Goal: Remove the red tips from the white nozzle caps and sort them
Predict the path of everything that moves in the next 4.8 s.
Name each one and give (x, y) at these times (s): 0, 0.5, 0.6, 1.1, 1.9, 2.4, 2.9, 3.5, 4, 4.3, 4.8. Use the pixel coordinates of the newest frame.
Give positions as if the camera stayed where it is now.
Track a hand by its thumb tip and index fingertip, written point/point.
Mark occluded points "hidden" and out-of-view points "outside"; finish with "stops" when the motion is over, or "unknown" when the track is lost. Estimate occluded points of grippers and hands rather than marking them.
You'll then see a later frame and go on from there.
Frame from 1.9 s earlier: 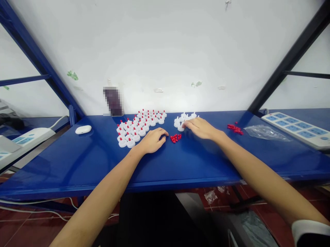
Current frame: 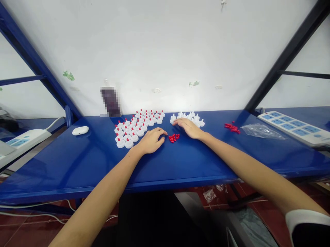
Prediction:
white nozzle cap: hidden hidden hidden (158, 117) (166, 127) (168, 128) (166, 125) (164, 130) (162, 129) (161, 129) (157, 128)
left hand: (164, 138)/(168, 136) (163, 137)/(167, 135) (163, 137)/(167, 135) (161, 138)/(166, 136) (168, 132)/(169, 122) (168, 133)/(170, 124) (169, 126)/(168, 131) (171, 133)/(167, 139) (169, 131)/(160, 139) (169, 128)/(161, 139) (168, 127)/(163, 132)
right hand: (179, 122)/(172, 127) (179, 122)/(174, 125) (178, 125)/(173, 127) (157, 117)/(161, 116) (170, 123)/(170, 128) (170, 123)/(180, 130) (169, 123)/(177, 132) (168, 135)/(170, 139) (165, 134)/(164, 143) (165, 129)/(170, 140) (172, 128)/(179, 135)

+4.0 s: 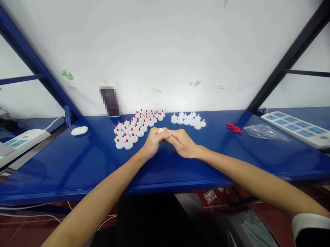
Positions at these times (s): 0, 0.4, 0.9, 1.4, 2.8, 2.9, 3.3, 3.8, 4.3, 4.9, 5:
white nozzle cap: (162, 130) (160, 130) (157, 129) (160, 130) (167, 131) (167, 131) (169, 130) (176, 125) (175, 124) hidden hidden
white nozzle cap: hidden hidden hidden hidden hidden hidden hidden hidden (154, 122) (156, 126) (161, 131)
left hand: (169, 133)/(160, 141) (170, 130)/(161, 141) (168, 128)/(163, 134) (161, 127)/(160, 133) (165, 138)/(166, 136) (165, 139)/(167, 136) (166, 140)/(169, 136) (163, 138)/(165, 132) (161, 135)/(159, 126) (161, 134)/(161, 128) (163, 137)/(163, 133)
right hand: (164, 136)/(164, 145) (165, 130)/(170, 141) (173, 130)/(179, 136) (185, 133)/(187, 136) (181, 135)/(179, 137) (180, 135)/(178, 137) (179, 131)/(176, 131) (181, 129)/(177, 126) (178, 128)/(173, 128) (175, 129)/(175, 133) (175, 128)/(176, 134)

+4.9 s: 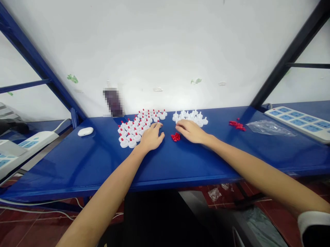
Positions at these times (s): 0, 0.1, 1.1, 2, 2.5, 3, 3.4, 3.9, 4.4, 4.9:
white nozzle cap: (159, 125) (164, 129) (168, 133) (168, 127) (164, 133) (164, 132) (164, 134) (164, 137) (166, 132) (167, 129)
small red tip: hidden hidden (172, 133) hidden hidden (181, 133) (181, 133) (181, 133) hidden hidden
left hand: (163, 132)/(164, 127) (165, 135)/(166, 131) (174, 136)/(171, 131) (175, 125)/(168, 137) (168, 122)/(160, 141) (169, 134)/(167, 132) (170, 137)/(164, 128) (170, 139)/(164, 143) (168, 137)/(165, 142) (165, 133)/(167, 134)
right hand: (177, 127)/(178, 131) (177, 126)/(178, 132) (171, 131)/(178, 137) (173, 124)/(175, 136) (179, 127)/(183, 135) (184, 134)/(181, 135) (185, 135)/(179, 135) (185, 134)/(179, 134) (183, 132)/(181, 134) (174, 135)/(168, 136)

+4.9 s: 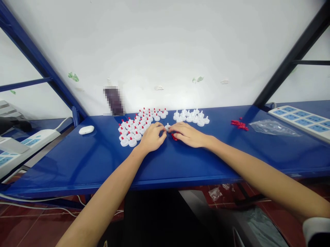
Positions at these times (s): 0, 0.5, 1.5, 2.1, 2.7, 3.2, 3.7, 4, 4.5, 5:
white nozzle cap: (168, 128) (175, 124) (179, 120) (179, 120) hidden hidden hidden hidden hidden hidden
white nozzle cap: hidden hidden (165, 123) (167, 123) (168, 122) (172, 123) (174, 123) (174, 121) (173, 126) (171, 127)
left hand: (165, 132)/(167, 133) (163, 133)/(165, 130) (165, 127)/(165, 117) (168, 125)/(169, 119) (170, 126)/(170, 118) (174, 127)/(174, 119) (175, 127)/(176, 119) (177, 119)/(175, 128) (174, 118)/(175, 130) (178, 120)/(170, 131)
right hand: (174, 135)/(168, 135) (175, 131)/(176, 133) (182, 118)/(183, 130) (187, 137)/(185, 137) (178, 126)/(178, 128) (177, 118)/(183, 126) (177, 118)/(184, 127) (179, 116)/(184, 128) (178, 123)/(177, 128) (173, 127)/(172, 132)

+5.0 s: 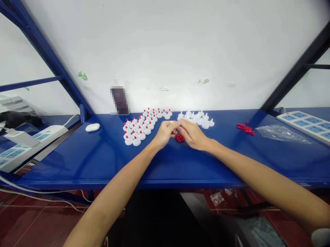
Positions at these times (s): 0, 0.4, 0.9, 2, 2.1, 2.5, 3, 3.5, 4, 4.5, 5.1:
white nozzle cap: (175, 128) (175, 125) (175, 128) (173, 128) (174, 127) (173, 125) (168, 128) (169, 129) (169, 130) (176, 125) (178, 123)
left hand: (182, 122)/(174, 132) (185, 123)/(175, 135) (188, 127)/(176, 134) (185, 129)/(174, 138) (185, 128)/(173, 136) (185, 125)/(175, 136) (177, 123)/(169, 133) (171, 131)/(168, 126) (172, 133)/(172, 133) (170, 134)/(176, 129) (173, 133)/(176, 126)
right hand: (177, 128)/(176, 133) (178, 122)/(180, 134) (175, 127)/(183, 129) (175, 134)/(178, 140) (177, 133)/(179, 139) (177, 131)/(179, 139) (184, 122)/(192, 130) (182, 131)/(185, 133) (185, 132)/(186, 133) (189, 137)/(185, 136) (187, 132)/(183, 134)

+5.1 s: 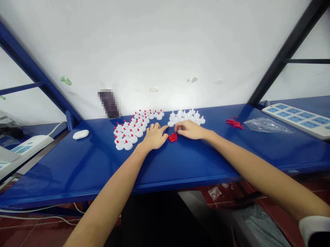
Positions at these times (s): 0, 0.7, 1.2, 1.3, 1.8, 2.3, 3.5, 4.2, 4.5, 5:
white nozzle cap: (159, 117) (159, 117) hidden hidden hidden (168, 126) (162, 133) (164, 137) stops
left hand: (166, 134)/(168, 127) (163, 133)/(163, 127) (166, 114)/(164, 106) (165, 113)/(162, 110) (160, 128)/(158, 126) (168, 128)/(172, 125) (166, 137)/(166, 132) (167, 139)/(162, 140) (167, 139)/(162, 140) (168, 138)/(165, 139)
right hand: (179, 132)/(176, 134) (178, 130)/(171, 128) (178, 129)/(171, 128) (178, 129)/(171, 128) (177, 129)/(170, 128) (172, 124)/(172, 129) (166, 133)/(170, 138) (169, 136)/(171, 139) (169, 136)/(172, 139) (171, 134)/(172, 138)

